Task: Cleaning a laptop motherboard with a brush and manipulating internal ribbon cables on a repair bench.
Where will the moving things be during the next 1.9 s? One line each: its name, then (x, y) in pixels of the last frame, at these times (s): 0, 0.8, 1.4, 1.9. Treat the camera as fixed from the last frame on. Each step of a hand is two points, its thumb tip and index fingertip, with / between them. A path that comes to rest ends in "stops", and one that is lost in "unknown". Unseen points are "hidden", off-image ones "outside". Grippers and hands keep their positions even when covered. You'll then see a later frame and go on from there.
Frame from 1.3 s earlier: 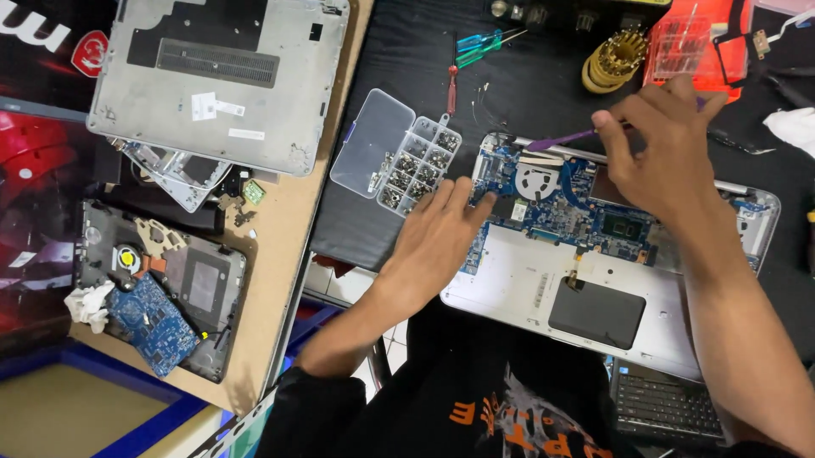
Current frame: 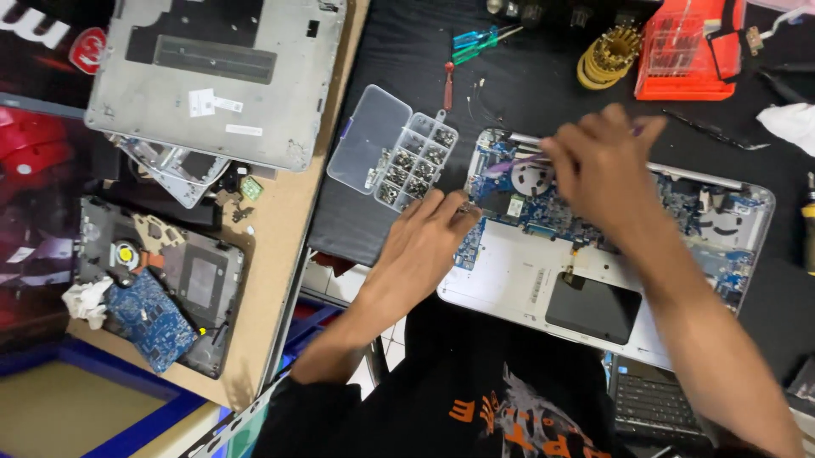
purple toothbrush: (550, 153) (546, 134) (570, 141) (574, 200)
left hand: (450, 227)/(478, 216) (453, 230)/(479, 221) (449, 235)/(478, 221) (469, 237)/(480, 220)
right hand: (547, 145)/(566, 161) (533, 128)/(553, 135) (571, 130)/(585, 147) (568, 198)/(585, 210)

